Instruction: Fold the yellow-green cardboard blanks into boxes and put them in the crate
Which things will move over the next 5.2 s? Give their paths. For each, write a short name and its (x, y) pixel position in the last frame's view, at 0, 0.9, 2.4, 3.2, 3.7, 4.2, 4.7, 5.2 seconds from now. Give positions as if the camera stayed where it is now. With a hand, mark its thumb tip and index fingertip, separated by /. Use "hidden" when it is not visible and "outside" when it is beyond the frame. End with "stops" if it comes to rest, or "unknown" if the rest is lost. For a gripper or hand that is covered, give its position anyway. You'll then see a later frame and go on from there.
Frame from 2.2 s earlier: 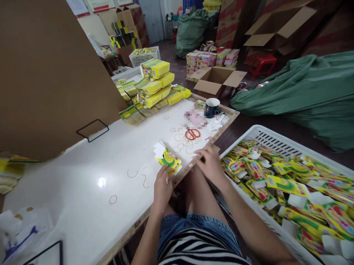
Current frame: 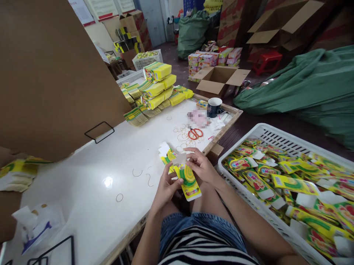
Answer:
yellow-green cardboard box: (168, 155) (168, 155) (178, 167) (190, 181) (188, 177) (186, 177) (228, 157) (298, 172)
left hand: (183, 179)/(174, 162) (187, 175)/(180, 162) (175, 168)/(175, 166) (186, 179)/(172, 160) (187, 175)/(181, 162) (186, 175)/(179, 162) (187, 171)/(182, 160) (174, 177)/(178, 169)
right hand: (186, 162)/(181, 157) (188, 163)/(185, 162) (183, 170)/(184, 174) (189, 164)/(187, 161) (189, 171)/(185, 163) (189, 172)/(185, 162) (221, 154)/(218, 151) (178, 163)/(178, 161)

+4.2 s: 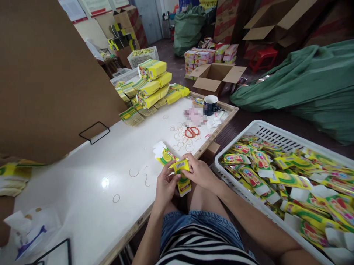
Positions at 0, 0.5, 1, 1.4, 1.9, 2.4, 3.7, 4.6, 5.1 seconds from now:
yellow-green cardboard box: (182, 177) (225, 157) (291, 166) stops
yellow-green cardboard box: (165, 155) (165, 155) (166, 160) (167, 167) (174, 169) (179, 174) (183, 178) hidden hidden
yellow-green cardboard box: hidden hidden hidden hidden hidden hidden (166, 156) (166, 158) (170, 170)
left hand: (182, 175)/(175, 161) (183, 171)/(178, 159) (171, 176)/(175, 169) (157, 171)/(159, 165) (170, 169)/(173, 166) (176, 175)/(166, 159) (182, 176)/(175, 163) (170, 174)/(168, 166) (167, 173)/(173, 166)
right hand: (185, 171)/(181, 162) (216, 153)/(213, 150) (174, 163)/(175, 161) unknown

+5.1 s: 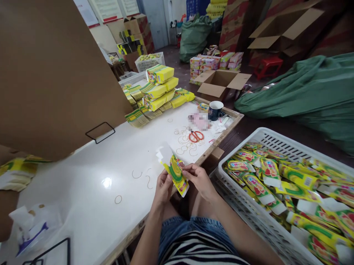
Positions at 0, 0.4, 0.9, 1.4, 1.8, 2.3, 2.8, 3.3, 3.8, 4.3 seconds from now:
yellow-green cardboard box: (175, 172) (183, 170) (190, 184) (188, 179) (188, 179) (217, 181) hidden hidden hidden hidden
white plastic crate: (294, 193) (294, 193) (294, 193) (294, 193) (294, 193) (294, 193) (324, 201) (336, 202) (328, 205) (322, 209)
left hand: (172, 176)/(177, 169) (180, 171)/(172, 162) (186, 181)/(180, 170) (187, 177)/(184, 165) (188, 177)/(185, 163) (211, 177)/(205, 161) (197, 156)/(196, 148) (202, 157)/(204, 151) (198, 158)/(200, 153) (193, 161)/(195, 156)

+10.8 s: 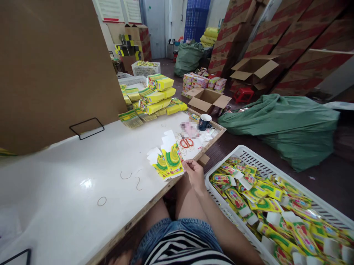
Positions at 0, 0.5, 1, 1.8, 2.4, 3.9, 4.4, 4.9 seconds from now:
yellow-green cardboard box: (172, 155) (170, 178) (174, 174) (189, 191) (186, 187) hidden hidden hidden
yellow-green cardboard box: (159, 164) (159, 164) (159, 164) (159, 164) (159, 164) (165, 164) (165, 169) (171, 174)
right hand: (183, 162)/(183, 165) (179, 178)/(180, 181) (179, 181)/(182, 189) (191, 174)/(188, 169) (188, 181)/(185, 172) (174, 165)/(175, 162) unknown

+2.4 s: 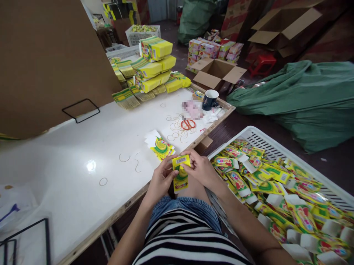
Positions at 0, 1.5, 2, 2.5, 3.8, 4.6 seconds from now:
yellow-green cardboard box: (160, 146) (161, 147) (159, 153) (165, 159) (175, 170) (178, 170)
left hand: (180, 171)/(179, 157) (166, 163)/(168, 157) (154, 157)/(159, 151) (161, 157)/(162, 154) (175, 168)/(172, 155) (178, 168)/(174, 154)
right hand: (184, 166)/(181, 157) (171, 149)/(172, 145) unknown

